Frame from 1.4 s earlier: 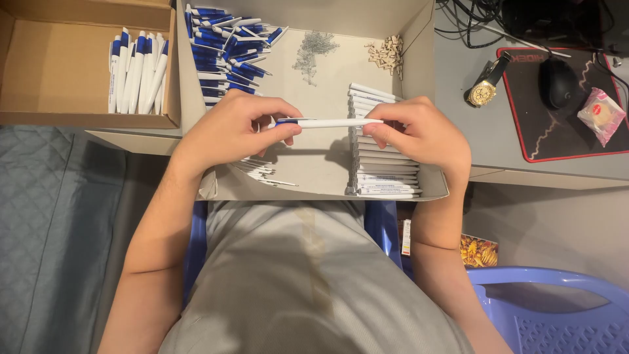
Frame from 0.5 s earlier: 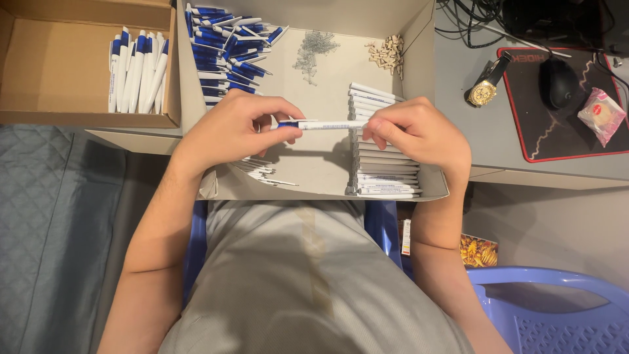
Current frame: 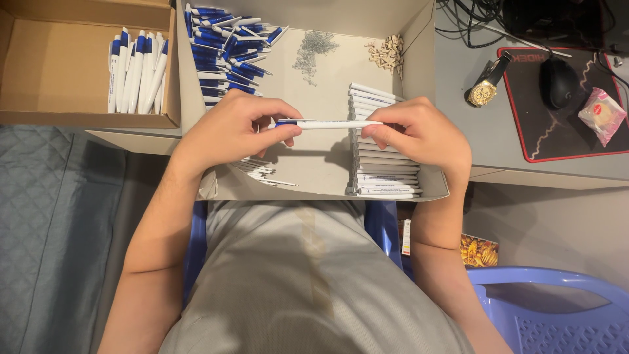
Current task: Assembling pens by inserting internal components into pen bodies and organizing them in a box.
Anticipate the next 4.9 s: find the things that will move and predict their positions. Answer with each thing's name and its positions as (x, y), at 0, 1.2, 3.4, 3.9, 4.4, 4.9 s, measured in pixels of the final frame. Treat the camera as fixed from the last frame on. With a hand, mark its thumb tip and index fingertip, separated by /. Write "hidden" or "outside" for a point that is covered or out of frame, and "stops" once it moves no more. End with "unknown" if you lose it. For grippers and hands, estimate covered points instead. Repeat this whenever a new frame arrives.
assembled blue and white pen: (324, 124) (324, 125) (140, 24) (153, 62) stops
left hand: (292, 131)/(303, 129) (292, 133)/(304, 132) (145, 18)/(127, 12) (161, 43)/(157, 26) (163, 42)/(148, 30) (232, 42)/(227, 41)
right hand: (365, 124)/(374, 143) (366, 125)/(359, 133) (367, 128)/(366, 135) stops

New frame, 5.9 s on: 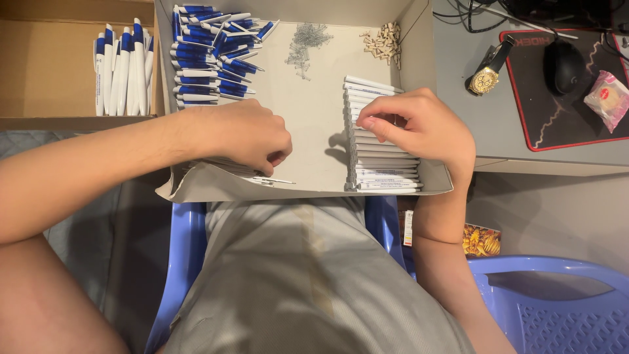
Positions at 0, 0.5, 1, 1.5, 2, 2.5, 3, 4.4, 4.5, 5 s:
thin white ink refill: (272, 180) (272, 180) hidden hidden hidden hidden (350, 123) (357, 101) stops
left hand: (268, 170)/(266, 165) (266, 169)/(263, 166) (268, 173)/(265, 171) (263, 166)/(261, 165) (262, 167)/(258, 167) (282, 156)/(275, 154) (347, 95)/(341, 98) (288, 69)/(291, 75) (287, 67)/(290, 74) (288, 62)/(289, 66)
right hand: (366, 118)/(356, 126) (366, 117)/(356, 126) (366, 118)/(356, 125) (366, 118)/(356, 126) (366, 118)/(356, 126) (365, 117)/(356, 126) (365, 118)/(359, 117) (369, 119)/(370, 126) stops

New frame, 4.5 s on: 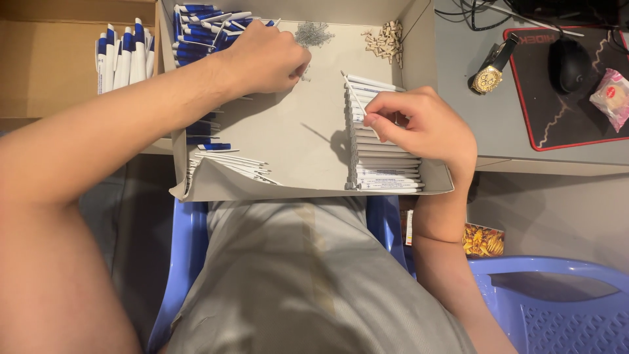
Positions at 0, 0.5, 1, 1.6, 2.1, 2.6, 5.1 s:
thin white ink refill: (359, 101) (358, 101) (359, 102) (359, 101) (360, 100) (360, 102) (366, 86)
small metal spring: hidden hidden (315, 99) (315, 99) (323, 112) (323, 71) (353, 57)
left hand: (288, 67)/(291, 74) (289, 61)/(289, 65) (291, 48)/(293, 48) (315, 85)/(304, 69) (314, 100)/(308, 104) (305, 59)/(301, 61) (338, 26)/(334, 31)
right hand: (370, 119)/(371, 126) (370, 119)/(371, 126) (370, 118)/(371, 125) (369, 118)/(372, 125) (370, 117)/(372, 126) (370, 119)/(373, 127) (375, 103)/(379, 111)

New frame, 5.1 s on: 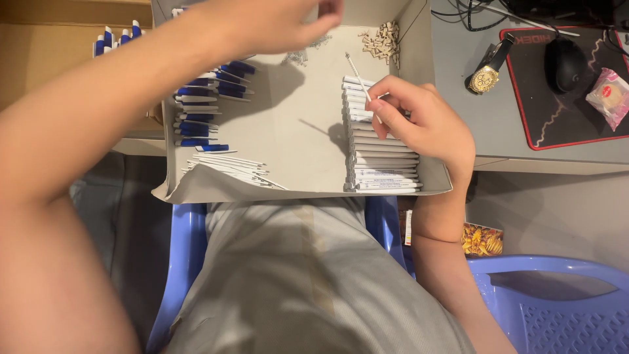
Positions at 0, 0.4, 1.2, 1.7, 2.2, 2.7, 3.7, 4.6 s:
thin white ink refill: (364, 88) (365, 89) (362, 89) (362, 88) (359, 89) (351, 97) (354, 87) hidden
small metal spring: (349, 59) (351, 60) (346, 63) (348, 60) (341, 66) (327, 77) hidden hidden
white pen barrel: (370, 84) (370, 84) (366, 83) (346, 40) (303, 55) (297, 70) (313, 99) (298, 113)
left hand: (336, 28)/(332, 32) (337, 74)/(342, 76) (341, 70)/(336, 71) (338, 36)/(341, 25) (321, 57)/(320, 51) (322, 74)/(318, 68) (327, 96)/(324, 94) (314, 102)/(315, 99)
right hand: (373, 104)/(377, 112) (373, 105)/(375, 108) (372, 106)/(374, 110) (373, 105)/(375, 107) (372, 109)/(373, 112) (370, 111)/(369, 114) (356, 86)/(364, 88) (381, 29)/(379, 36)

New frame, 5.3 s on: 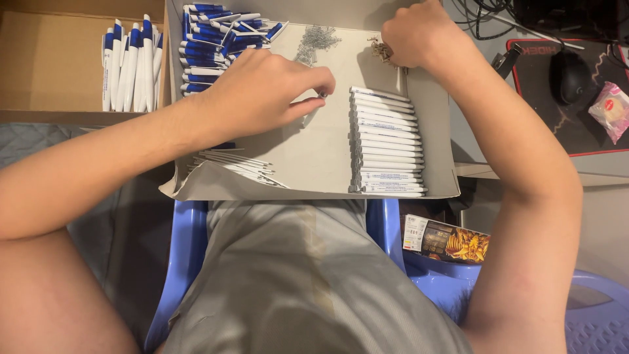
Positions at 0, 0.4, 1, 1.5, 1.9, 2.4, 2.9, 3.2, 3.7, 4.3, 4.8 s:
left hand: (318, 99)/(318, 92) (311, 99)/(298, 104) (307, 100)/(296, 109) (307, 101)/(298, 108) (310, 103)/(301, 107) (311, 103)/(302, 108) (311, 103)/(301, 108) (312, 103)/(303, 109) (313, 103)/(302, 108) (315, 101)/(307, 103) (321, 111)/(322, 104)
right hand: (402, 56)/(409, 53) (400, 60)/(409, 55) (409, 63)/(414, 64) (412, 60)/(413, 66) (417, 57)/(409, 68) (421, 54)/(413, 69) (420, 54)/(413, 67) (418, 56)/(409, 70) (419, 54)/(408, 67) (407, 40)/(410, 42) (351, 81)/(351, 78)

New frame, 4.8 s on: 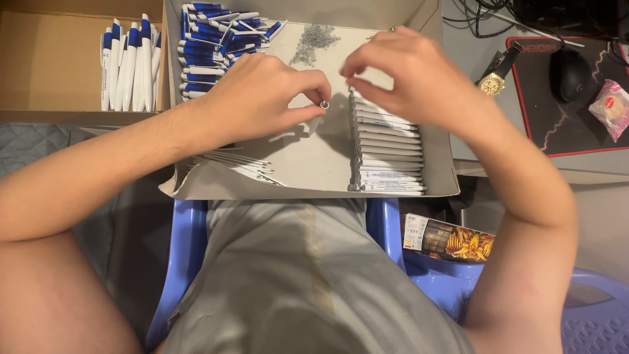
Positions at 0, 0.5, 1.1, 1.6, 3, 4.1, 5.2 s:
small beige plastic pen part: (347, 78) (330, 98) (325, 105) (322, 103) hidden hidden hidden
left hand: (320, 109)/(320, 101) (320, 113)/(320, 107) (321, 112)/(315, 106) (317, 111)/(315, 103) (283, 253)/(297, 267) (308, 253)/(297, 267) (278, 27)/(272, 22)
right hand: (350, 78)/(350, 75) (336, 92)/(333, 96) (330, 99)/(327, 102) (329, 101)/(325, 103) (327, 110)/(331, 103) (327, 110)/(331, 103) (328, 122)/(325, 114)

